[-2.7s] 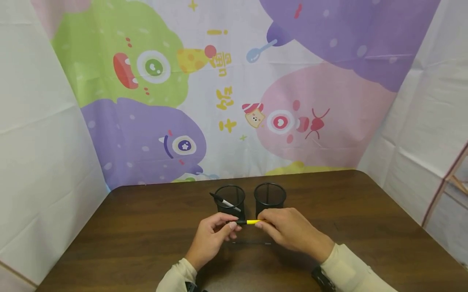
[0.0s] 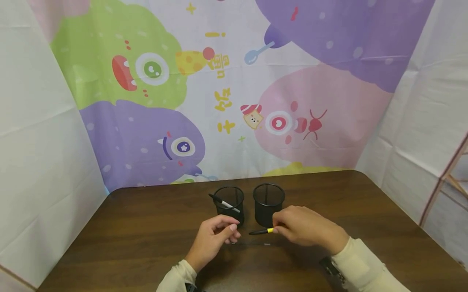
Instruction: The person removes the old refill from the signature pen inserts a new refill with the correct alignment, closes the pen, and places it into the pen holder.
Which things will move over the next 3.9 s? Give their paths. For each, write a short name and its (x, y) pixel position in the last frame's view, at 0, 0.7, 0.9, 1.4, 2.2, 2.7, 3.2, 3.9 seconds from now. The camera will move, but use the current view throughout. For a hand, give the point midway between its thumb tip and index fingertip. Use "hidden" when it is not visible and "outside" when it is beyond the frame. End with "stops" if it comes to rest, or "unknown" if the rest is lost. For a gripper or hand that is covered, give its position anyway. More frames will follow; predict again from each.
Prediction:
yellow and black pen: (273, 230) (295, 225) (300, 222) (304, 215) (309, 216) (313, 223) (313, 226) (312, 231)
right hand: (271, 227) (291, 221) (295, 218) (299, 213) (306, 214) (308, 220) (309, 223) (307, 225)

